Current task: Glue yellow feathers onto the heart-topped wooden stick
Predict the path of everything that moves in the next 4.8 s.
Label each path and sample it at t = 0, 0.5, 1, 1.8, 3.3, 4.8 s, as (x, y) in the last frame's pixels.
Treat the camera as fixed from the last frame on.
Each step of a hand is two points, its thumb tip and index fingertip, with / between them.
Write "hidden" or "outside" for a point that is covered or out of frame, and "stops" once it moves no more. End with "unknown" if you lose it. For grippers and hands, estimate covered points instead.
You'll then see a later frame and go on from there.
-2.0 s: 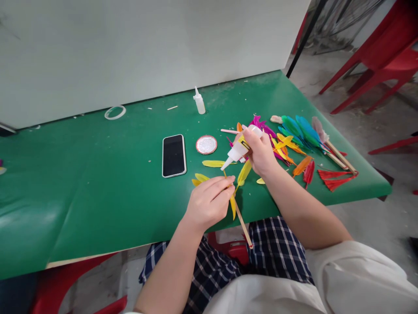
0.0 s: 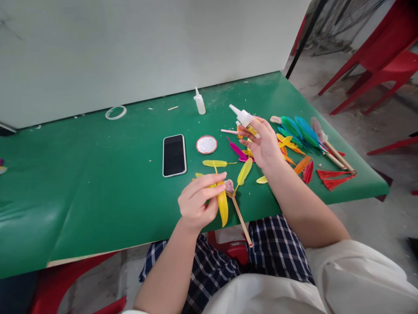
glue bottle with yellow label: (247, 121) (244, 128) (228, 143) stops
golden yellow feather: (222, 202) (174, 157) (195, 157) (235, 167) (241, 172) (240, 171)
left hand: (220, 188)/(226, 190) (185, 160)/(184, 158) (200, 161)/(201, 161) (224, 179)/(225, 162) (222, 204)/(235, 202) (226, 201)/(233, 197)
right hand: (253, 119)/(246, 120) (242, 135)/(230, 132) (224, 154)/(228, 147) (234, 165)/(240, 167) (240, 167)/(245, 170) (246, 163)/(247, 153)

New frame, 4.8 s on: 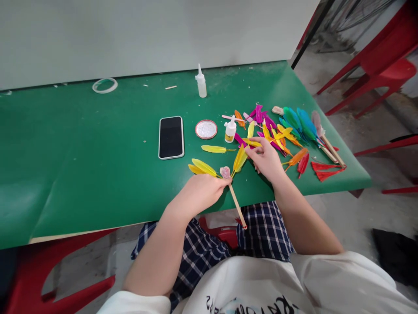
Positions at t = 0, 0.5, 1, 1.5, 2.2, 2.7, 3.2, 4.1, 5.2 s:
left hand: (224, 185)/(230, 183) (225, 184)/(232, 184) (226, 185)/(233, 184) (226, 185)/(231, 185) (226, 187)/(228, 181) (228, 189)/(230, 184) (230, 185)/(227, 189) (231, 186)/(229, 183) (235, 188)/(230, 181)
right hand: (246, 150)/(248, 141) (237, 158)/(241, 137) (236, 158)/(238, 139) (237, 158)/(237, 141) (237, 159)/(237, 141) (236, 159)/(236, 141) (236, 159)/(236, 141) (235, 160)/(239, 137) (236, 160)/(238, 138)

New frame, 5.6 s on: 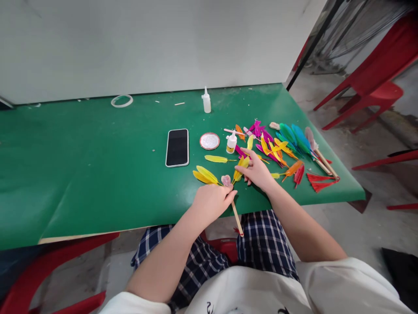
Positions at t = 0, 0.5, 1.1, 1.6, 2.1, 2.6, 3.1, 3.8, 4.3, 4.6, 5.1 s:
heart-topped wooden stick with feathers and tassel: (231, 196) (230, 198) (242, 185) (235, 169) (211, 162) (208, 165) (209, 167) (211, 168) (211, 168) (211, 168) (197, 158)
golden yellow feather: (238, 168) (237, 169) (244, 155) (246, 130) (218, 127) (228, 128) (227, 126) (241, 139) (241, 138) (242, 137) (234, 136)
left hand: (235, 191)/(231, 193) (208, 171)/(204, 171) (206, 183)/(205, 183) (225, 172)/(233, 173) (214, 161)/(219, 157) (211, 166)/(216, 173) (212, 167)/(217, 174) (214, 169)/(219, 173) (214, 170)/(220, 172) (215, 169)/(221, 173) (201, 159)/(206, 165)
right hand: (237, 167)/(241, 149) (229, 204)/(243, 207) (244, 197)/(244, 199) (237, 180)/(236, 174) (213, 176)/(215, 169) (232, 174)/(231, 175) (223, 179)/(222, 182) stops

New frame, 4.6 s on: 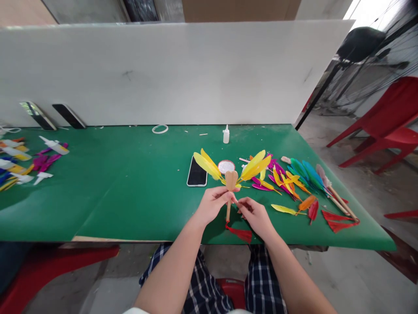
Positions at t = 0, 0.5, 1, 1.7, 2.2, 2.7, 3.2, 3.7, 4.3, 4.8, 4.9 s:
heart-topped wooden stick with feathers and tassel: (230, 190) (219, 180) (217, 174) (230, 188) (224, 187) (227, 186) (229, 187) (230, 189) (236, 234) (238, 226) (237, 224)
golden yellow feather: (257, 167) (251, 166) (245, 156) (237, 160) (230, 160) (235, 159) (236, 157) (237, 159) (250, 194) (250, 200) (249, 198)
left hand: (234, 191)/(238, 196) (223, 181)/(226, 187) (225, 181)/(217, 185) (242, 185)/(242, 199) (235, 194)/(237, 197) (236, 193)/(240, 195) (237, 195)/(236, 191) (238, 198)/(233, 189) (242, 244)/(239, 263) (243, 231)/(235, 252) (243, 230)/(236, 249)
right hand: (237, 204)/(236, 206) (237, 204)/(236, 205) (237, 202)/(235, 204) (233, 206)/(231, 205) (232, 206)/(230, 207) (232, 205)/(233, 206) (233, 205)/(234, 206) (236, 206)/(237, 214) (310, 211)/(303, 207) (309, 216)/(307, 209) (307, 215)/(305, 210)

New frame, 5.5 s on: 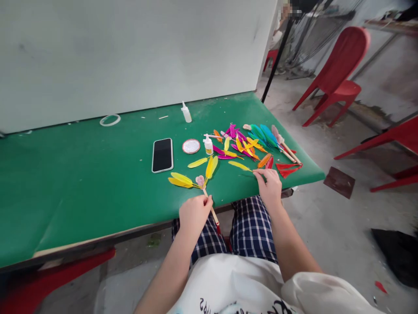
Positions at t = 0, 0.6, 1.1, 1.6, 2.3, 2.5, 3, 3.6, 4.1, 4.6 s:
pale yellow feather: (240, 166) (232, 161) (235, 167) stops
golden yellow feather: (231, 154) (231, 154) (231, 154) (231, 154) (220, 151) (200, 168) (189, 174) (190, 177) stops
left hand: (210, 197)/(207, 210) (214, 199)/(211, 211) (208, 201)/(202, 216) (205, 202)/(196, 217) (192, 190)/(194, 197) (183, 175)/(177, 164) (185, 171)/(179, 158) stops
right hand: (256, 172)/(252, 172) (246, 172)/(242, 171) (254, 168)/(250, 166) (240, 158)/(240, 158) (229, 167)/(230, 162) (213, 180)/(216, 175) (208, 182)/(208, 181) (212, 188)/(206, 183) (211, 191)/(204, 187) (211, 191)/(203, 186)

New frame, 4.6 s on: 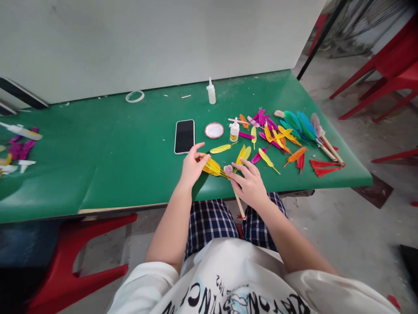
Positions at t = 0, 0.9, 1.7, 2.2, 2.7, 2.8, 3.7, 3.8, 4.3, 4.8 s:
glue bottle with yellow label: (234, 131) (234, 131) (256, 135) (318, 165) (326, 163) (331, 166) (283, 164) (286, 162) (301, 173) (297, 179)
golden yellow feather: (212, 162) (202, 167) (223, 202) (221, 204) (225, 210) (225, 210) (227, 211) (227, 213) (234, 217) (248, 229)
left hand: (209, 155)/(205, 144) (210, 166)/(211, 162) (219, 196)/(231, 190) (222, 200)/(232, 194) (228, 203)/(238, 199) (228, 203)/(238, 199) (230, 205)/(241, 201) (231, 205)/(242, 202) (238, 211)/(250, 208) (250, 220)/(265, 218)
right hand: (234, 180)/(226, 173) (228, 157)/(226, 154) (263, 135)/(259, 131) (348, 146)/(344, 152) (343, 157)/(326, 142) (351, 156)/(323, 139) (294, 156)/(286, 146) (289, 158)/(286, 146) (311, 164)/(309, 152) (324, 160)/(290, 170)

